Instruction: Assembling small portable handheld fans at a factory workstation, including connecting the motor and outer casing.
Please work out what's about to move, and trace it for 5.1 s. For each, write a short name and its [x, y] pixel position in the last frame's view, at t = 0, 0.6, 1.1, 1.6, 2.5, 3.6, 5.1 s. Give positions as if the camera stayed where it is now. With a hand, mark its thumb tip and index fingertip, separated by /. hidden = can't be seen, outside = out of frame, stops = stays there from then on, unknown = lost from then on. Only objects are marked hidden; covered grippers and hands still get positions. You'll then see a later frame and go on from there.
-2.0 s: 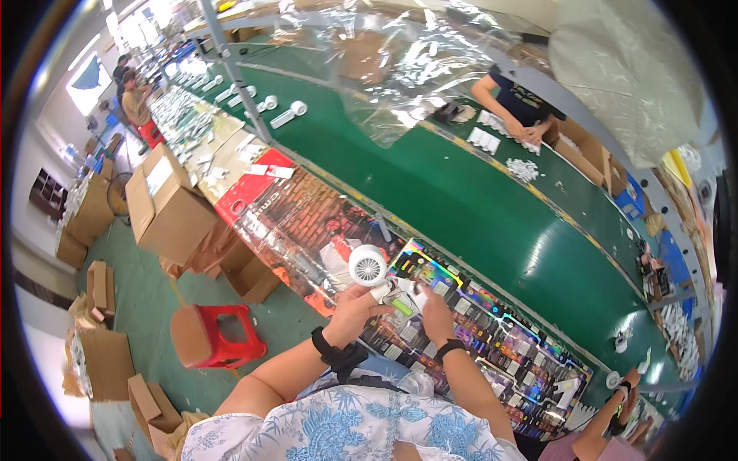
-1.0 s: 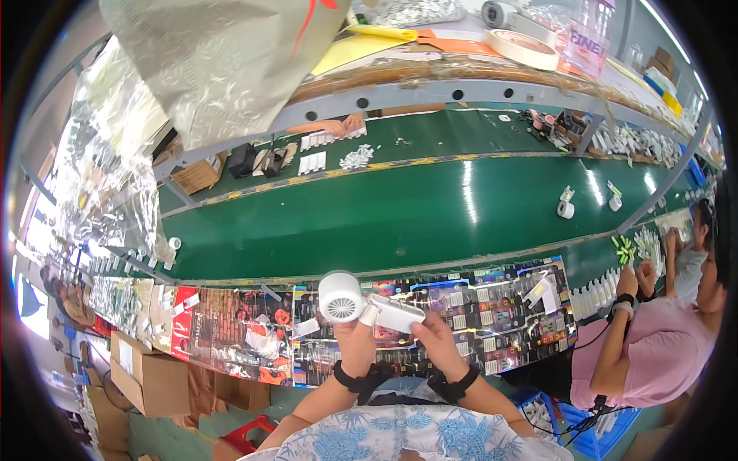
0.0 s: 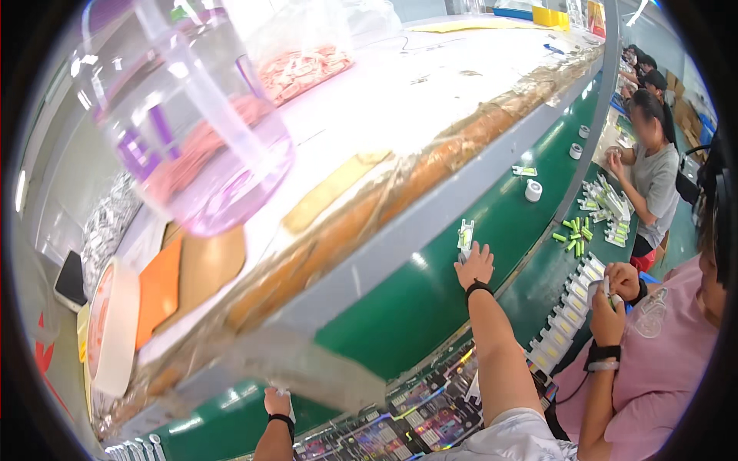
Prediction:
white handheld fan: [466, 240] [365, 416] outside outside outside outside outside
left hand: [285, 395]/[276, 390] [358, 439]/[308, 417] outside outside outside outside outside
right hand: [463, 266]/[476, 246] [407, 403]/[387, 400] outside outside outside outside outside

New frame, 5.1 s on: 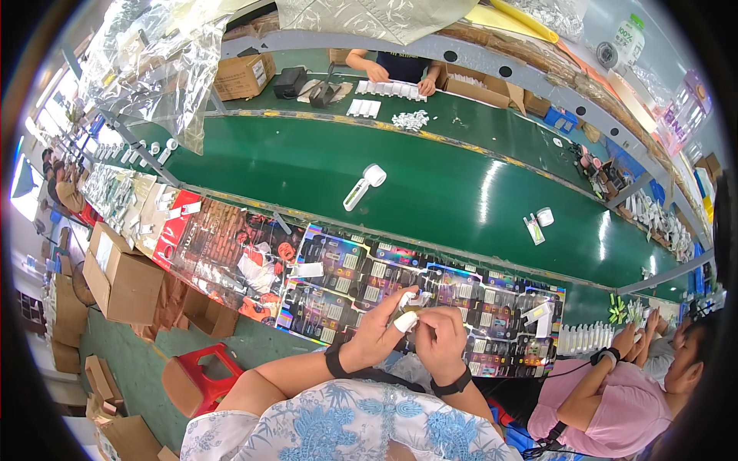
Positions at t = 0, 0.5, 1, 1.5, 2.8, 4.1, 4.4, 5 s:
white handheld fan: [412, 307] [412, 306] [414, 316] [404, 316] [364, 327] [250, 310] [246, 308] [272, 319]
left hand: [410, 316]/[412, 287] [409, 315]/[413, 289] [398, 295]/[415, 289] [395, 289]/[410, 286] [354, 342]/[350, 327] [250, 309]/[266, 309] [247, 311]/[262, 308] [257, 324]/[266, 322]
right hand: [422, 318]/[423, 315] [420, 320]/[421, 317] [413, 343]/[449, 280] [401, 332]/[436, 292] [376, 337]/[354, 300] [252, 288]/[242, 276] [250, 290]/[239, 269] [304, 307]/[277, 290]

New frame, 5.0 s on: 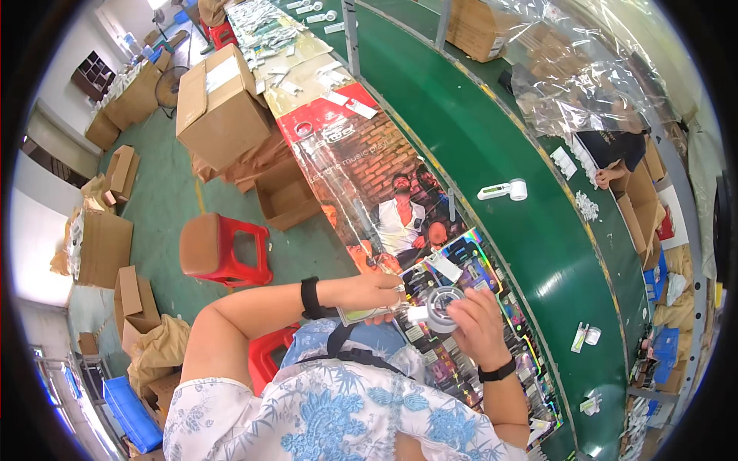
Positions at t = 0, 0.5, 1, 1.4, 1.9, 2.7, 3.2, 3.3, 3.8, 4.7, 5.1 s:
white handheld fan: [417, 312] [426, 327] [414, 328] [404, 290] [421, 269] [488, 300] [518, 324] [505, 319] [510, 272] [511, 203] [511, 203]
white handheld fan: [585, 337] [585, 337] [585, 337] [585, 337] [585, 337] [585, 337] [585, 337] [585, 337] [543, 319] [501, 376] [503, 387]
white plastic handle cover: [445, 266] [445, 266] [445, 266] [445, 266] [491, 298] [500, 339] [506, 346] [487, 331] hidden hidden hidden
left hand: [397, 305]/[401, 305] [400, 325]/[407, 313] [389, 337]/[391, 323] [406, 293]/[418, 295] [423, 279]/[434, 268] [501, 321]/[509, 308] [513, 333]/[514, 332] [505, 322]/[502, 313] [512, 228]/[511, 219] [538, 366]/[536, 381] [506, 392]/[502, 389]
right hand: [454, 322]/[456, 300] [455, 337]/[453, 319] [425, 345]/[435, 300] [438, 262]/[449, 247] [480, 303]/[490, 283] [497, 350]/[491, 343] [497, 360]/[489, 359] [495, 359]/[491, 358] [549, 324]/[550, 324] [502, 399]/[534, 370] [535, 401]/[546, 398]

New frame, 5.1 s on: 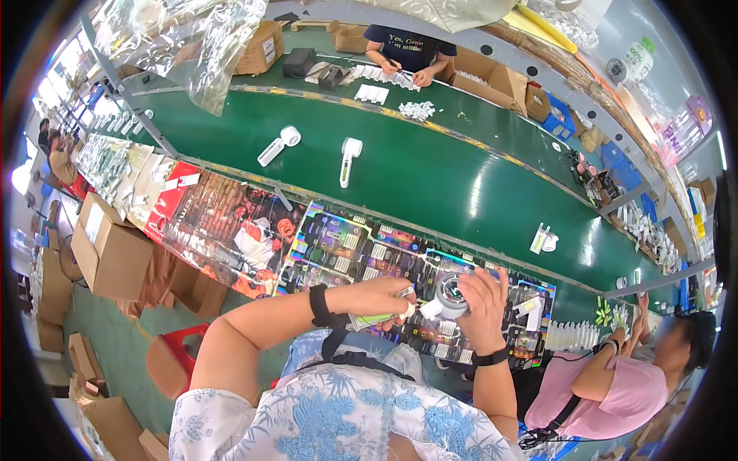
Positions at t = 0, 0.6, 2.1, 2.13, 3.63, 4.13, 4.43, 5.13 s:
white handheld fan: [424, 307] [429, 320] [283, 296] [263, 295] [120, 194] [123, 174] [123, 175] [117, 177]
white plastic handle cover: [189, 180] [189, 180] [189, 180] [189, 180] [193, 186] [148, 190] [152, 192] [147, 195]
left hand: [408, 309]/[409, 309] [399, 329]/[402, 314] [301, 295]/[314, 298] [284, 295]/[299, 299] [131, 200]/[137, 195] [140, 185]/[146, 176] [138, 185]/[144, 176] [125, 184]/[131, 173]
right hand: [462, 296]/[461, 287] [433, 340]/[435, 295] [326, 279]/[325, 256] [306, 280]/[308, 255] [177, 194]/[182, 184] [138, 196]/[136, 174] [138, 197]/[137, 174] [134, 195]/[144, 193]

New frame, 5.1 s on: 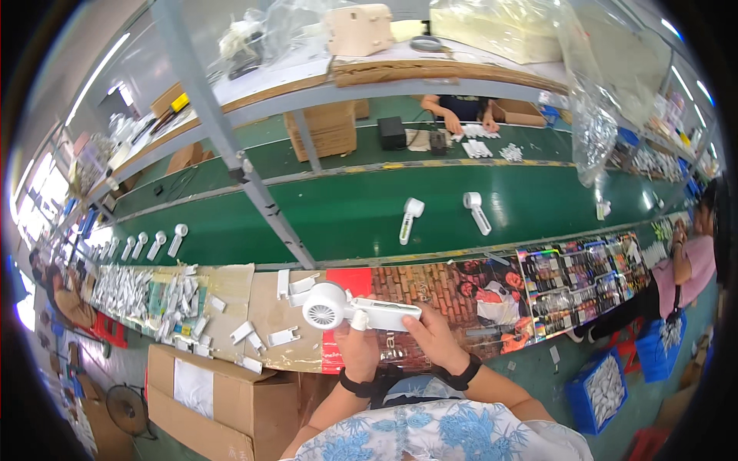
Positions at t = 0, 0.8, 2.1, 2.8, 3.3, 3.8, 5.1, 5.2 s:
white handheld fan: [353, 310] [497, 274] [539, 248] [471, 223] stops
white handheld fan: [603, 209] [603, 209] [603, 209] [592, 212] [582, 214] [572, 245] [555, 288] [557, 288]
white plastic handle cover: [389, 316] [525, 281] [558, 260] [467, 239] hidden hidden hidden hidden
left hand: [364, 315]/[356, 297] [515, 276]/[503, 262] [555, 251]/[546, 239] [480, 226]/[473, 222] [540, 223]/[537, 233] [536, 243]/[541, 242] [535, 296]/[531, 304] [538, 301]/[534, 305]
right hand: [403, 320]/[402, 313] [537, 282]/[540, 284] [567, 269]/[562, 272] [582, 225]/[591, 226] [571, 240]/[570, 242] [553, 279]/[557, 272] [560, 285]/[560, 273] [561, 281]/[561, 270]

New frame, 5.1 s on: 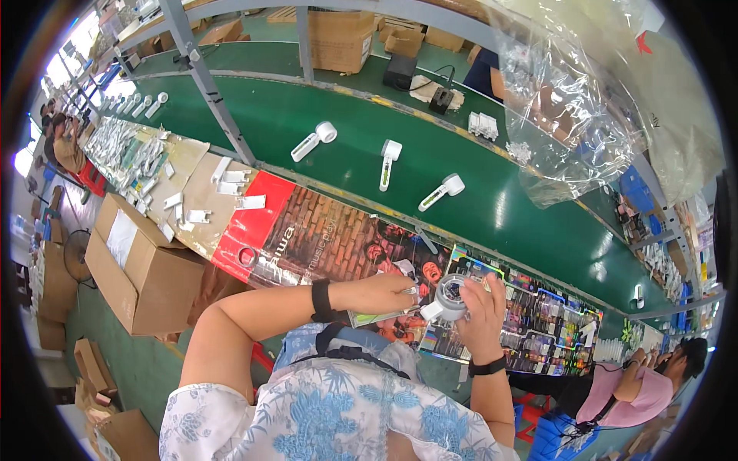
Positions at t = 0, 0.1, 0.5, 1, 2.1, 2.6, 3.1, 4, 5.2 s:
white handheld fan: [427, 307] [430, 308] [438, 308] [458, 308] [202, 235] [189, 194] [246, 184] [370, 197] [441, 186]
white plastic handle cover: [250, 202] [250, 202] [250, 202] [250, 202] [250, 202] [278, 204] [267, 200] [395, 228] hidden
left hand: [412, 300]/[408, 307] [413, 308]/[411, 309] [413, 316]/[415, 305] [431, 318]/[429, 304] [218, 251]/[225, 251] [201, 201]/[211, 196] [256, 191]/[267, 185] [375, 205]/[383, 198] [268, 192]/[258, 173]
right hand: [461, 309]/[461, 295] [465, 306]/[465, 292] [465, 314]/[466, 293] [472, 316]/[476, 294] [235, 225]/[232, 212] [274, 213]/[276, 208] [270, 218]/[277, 188] [396, 242]/[401, 239] [435, 280]/[436, 282]

